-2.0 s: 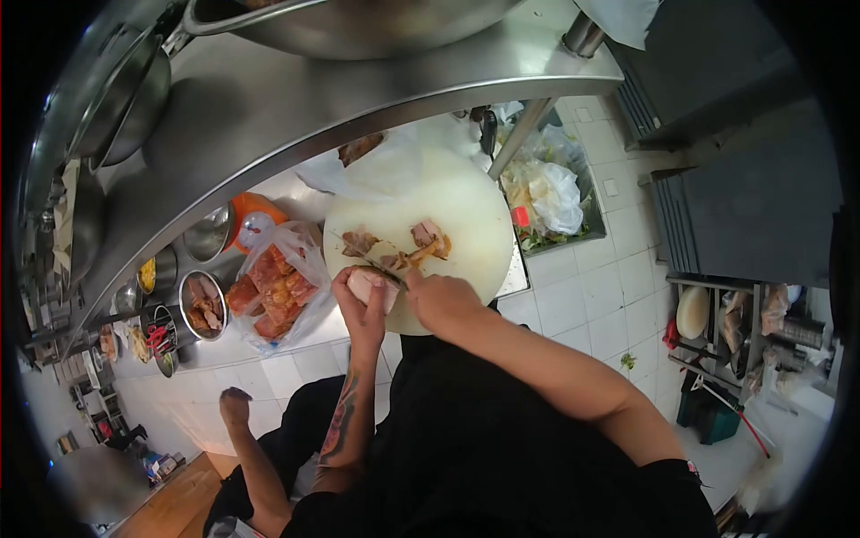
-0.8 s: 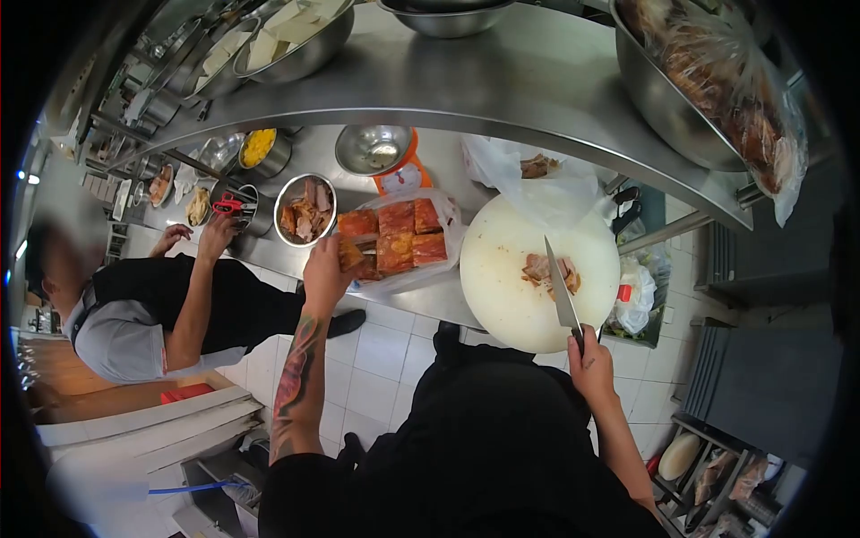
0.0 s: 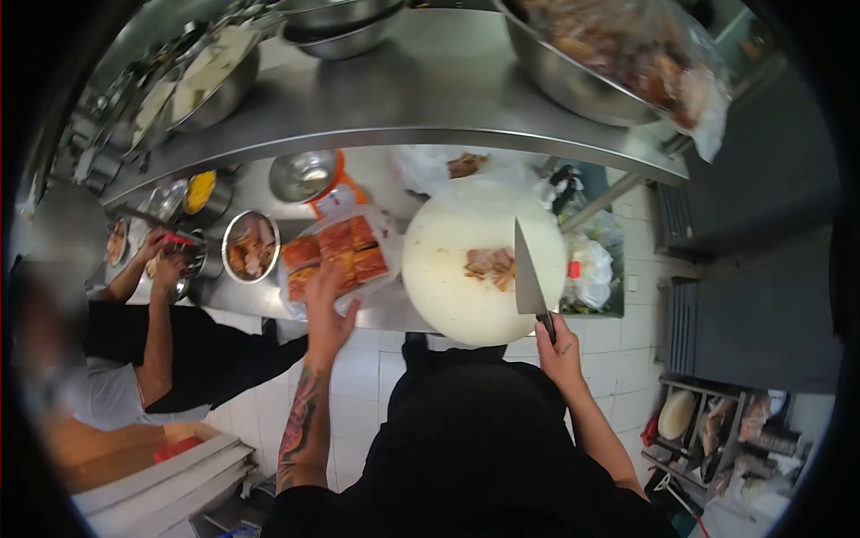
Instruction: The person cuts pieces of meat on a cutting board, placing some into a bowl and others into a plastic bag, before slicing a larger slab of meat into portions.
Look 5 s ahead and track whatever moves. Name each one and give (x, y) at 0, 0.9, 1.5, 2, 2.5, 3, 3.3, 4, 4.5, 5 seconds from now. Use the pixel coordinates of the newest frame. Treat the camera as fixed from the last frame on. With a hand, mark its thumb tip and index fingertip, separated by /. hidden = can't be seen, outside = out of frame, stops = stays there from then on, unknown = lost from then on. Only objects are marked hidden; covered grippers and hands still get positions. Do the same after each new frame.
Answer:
kitchen knife with black handle: (529, 280) (497, 302) (270, 278) (488, 280) (503, 278) (505, 272) (513, 274) stops
pile of meat trimmings: (490, 266) (489, 266) (248, 247) stops
white plastic bag: (464, 178) (464, 178) (464, 178) (464, 178) (476, 191) hidden hidden hidden hidden hidden
left hand: (355, 294)/(339, 262) (500, 265)/(492, 255) (236, 236)/(224, 232) (274, 235)/(273, 224) (471, 157)/(465, 145) unknown
right hand: (537, 323)/(541, 310) (488, 308)/(486, 315) (285, 293)/(301, 295) (502, 321)/(510, 311) (521, 312)/(531, 311) (525, 310)/(535, 308) (522, 314)/(533, 315) (514, 318)/(526, 319) stops

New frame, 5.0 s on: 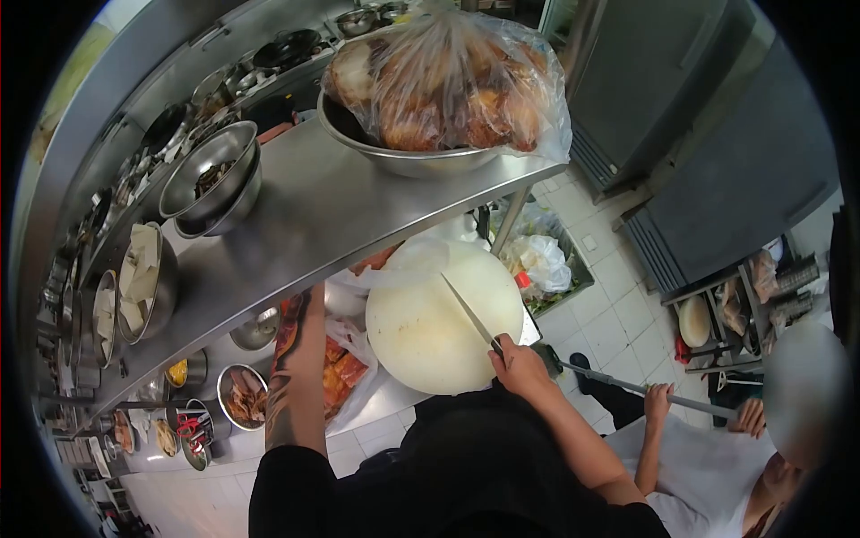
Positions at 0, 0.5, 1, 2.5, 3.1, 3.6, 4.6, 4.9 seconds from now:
kitchen knife with black handle: (472, 315) (476, 317) (502, 295) (501, 306) (487, 290) (446, 327) (445, 327) (395, 302)
large slab of roast pork: hidden hidden (400, 257) (436, 322) (437, 323) (436, 324) (438, 322) (428, 326)
white plastic bag: hidden hidden (443, 229) (368, 246) (367, 260) stops
right hand: (492, 351)/(502, 344) (500, 350)/(505, 336) (525, 321)/(526, 311) (512, 344)/(522, 332) (516, 324)/(514, 301) (492, 351)/(482, 324) (489, 350)/(483, 325) (428, 311)/(429, 301)

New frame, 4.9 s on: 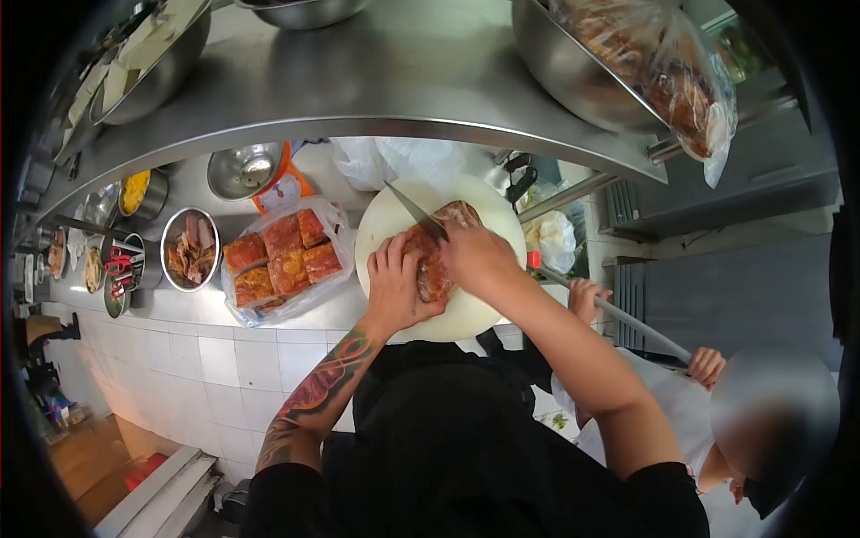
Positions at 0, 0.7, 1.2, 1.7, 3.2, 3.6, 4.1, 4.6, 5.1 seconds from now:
kitchen knife with black handle: (417, 213) (430, 235) (465, 273) (475, 276) (452, 298) (408, 248) (441, 282) (461, 307) (518, 327)
large slab of roast pork: (435, 256) (441, 251) (447, 249) (477, 221) stops
film-covered roast pork portion: hidden hidden hidden hidden hidden hidden hidden (389, 254) (416, 202)
golden roast pork portion: hidden hidden hidden (412, 274) (437, 273) (423, 271) (441, 265) (443, 255) (443, 255)
left hand: (441, 294)/(422, 249) (440, 294)/(419, 248) (439, 294)/(422, 249) (431, 290)/(393, 248) (421, 298)/(419, 267) (423, 302)/(422, 276) (424, 303)/(422, 277) (400, 278)/(390, 251) (393, 216)/(433, 185)
right hand: (449, 240)/(452, 231) (454, 250)/(474, 252) (480, 288)/(496, 288) (502, 296)/(516, 293) (486, 342)/(493, 322) (441, 270)/(445, 269) (466, 313)/(479, 310) (488, 337)/(500, 333) (544, 357)/(554, 354)

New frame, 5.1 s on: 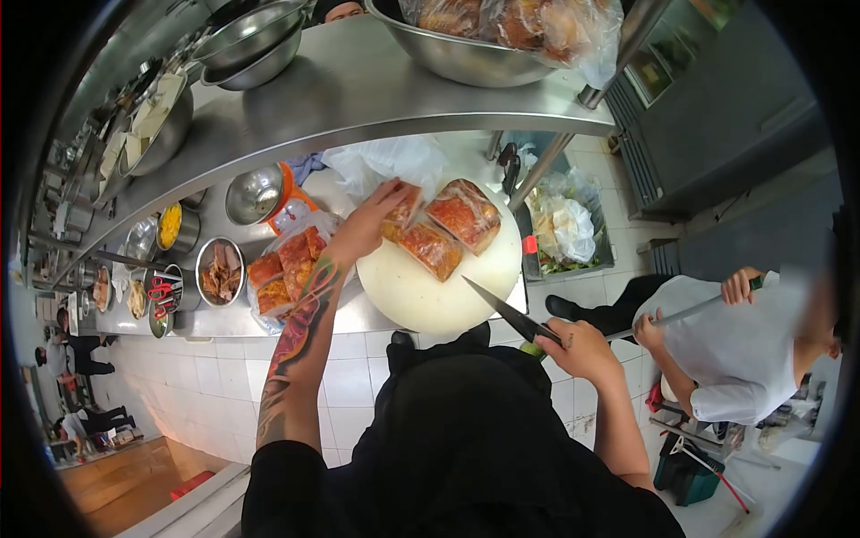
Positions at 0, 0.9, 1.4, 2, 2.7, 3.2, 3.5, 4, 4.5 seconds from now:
kitchen knife with black handle: (508, 311) (501, 289) (499, 287) (495, 287) (498, 289) (491, 290) (500, 301) (491, 284) (485, 283)
golden roast pork portion: (429, 249) (434, 281) (435, 282) (435, 282) (430, 271) (430, 271) (430, 271) (427, 268) (412, 276)
clear plastic wrap: hidden hidden (416, 282) (420, 284) (401, 256) (470, 209) (573, 216) hidden hidden
left hand: (379, 221)/(407, 187) (424, 293)/(412, 279) (412, 282)/(411, 277) (414, 290)/(409, 285) (402, 247)/(403, 250) (460, 188)/(464, 194) (575, 201)/(570, 192) (441, 281)/(407, 247) (412, 291)/(400, 242)
right hand: (538, 339)/(551, 336) (523, 314)/(535, 314) (519, 313)/(532, 312) (517, 317)/(530, 318) (517, 319)/(531, 319) (514, 320)/(526, 320) (509, 321)/(521, 319) (512, 317)/(524, 314) (509, 312)/(516, 305)

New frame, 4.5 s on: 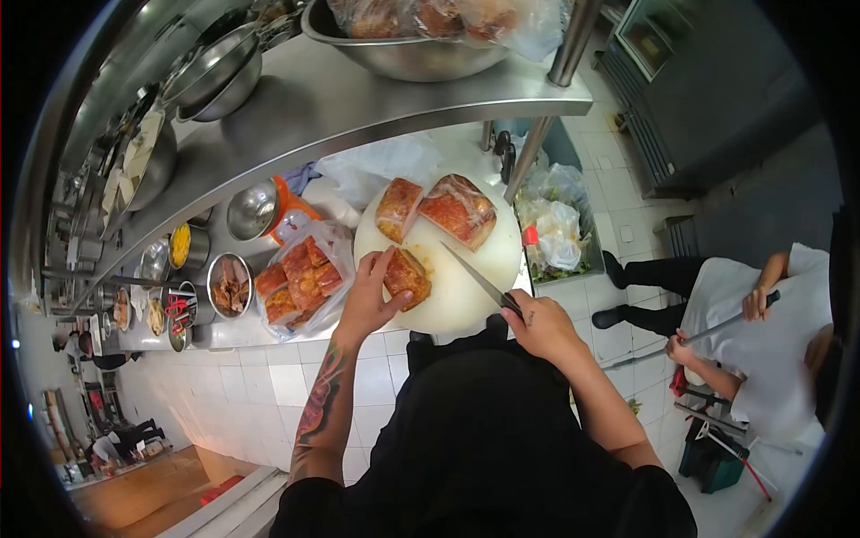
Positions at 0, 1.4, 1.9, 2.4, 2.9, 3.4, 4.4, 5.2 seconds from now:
kitchen knife with black handle: (480, 280) (414, 268) (491, 275) (487, 275) (491, 275) (482, 284) (447, 255) (445, 270)
golden roast pork portion: (406, 278) (410, 285) (402, 288) (402, 288) (402, 288) (402, 288) (350, 272) (346, 303)
thin slice of pork: hidden hidden (439, 269) (429, 242) (217, 284) hidden hidden hidden
left hand: (408, 293)/(392, 245) (421, 280)/(384, 265) (430, 265)/(444, 243) (424, 243)/(438, 236) (231, 274)/(224, 259) (316, 279)/(312, 255) (367, 285)/(338, 260) (368, 311)/(335, 288)
right hand: (506, 309)/(514, 300) (445, 293)/(462, 288) (514, 308)/(526, 307) (510, 311)/(524, 309) (511, 306)/(526, 307) (506, 316)/(516, 311) (482, 288)/(471, 270) (486, 295)/(469, 279)

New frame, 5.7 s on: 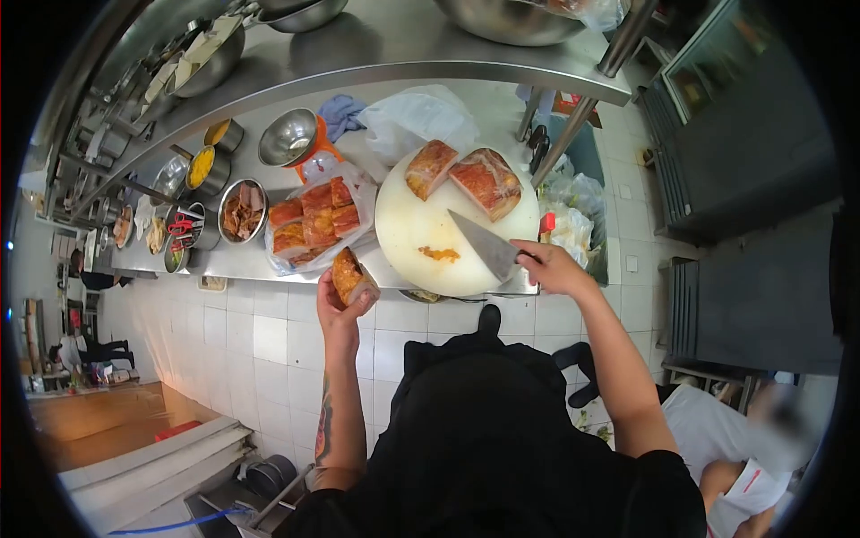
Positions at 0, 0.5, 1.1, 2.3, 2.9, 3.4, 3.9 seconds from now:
kitchen knife with black handle: (486, 246) (488, 272) (482, 260) (615, 299) (477, 241) stops
golden roast pork portion: (351, 277) (317, 311) (309, 330) (360, 302) (420, 233) (419, 221) hidden
left hand: (369, 290)/(339, 260) (321, 324)/(304, 292) (315, 348)/(293, 311) (375, 311)/(354, 281) (427, 247)/(405, 208) (410, 228)/(400, 190) (303, 130)/(298, 125)
right hand: (520, 258)/(512, 240) (510, 293)/(511, 267) (500, 283)/(500, 261) (613, 315)/(618, 314) (501, 281)/(501, 258) (495, 278)/(497, 257) (496, 273)/(498, 252)

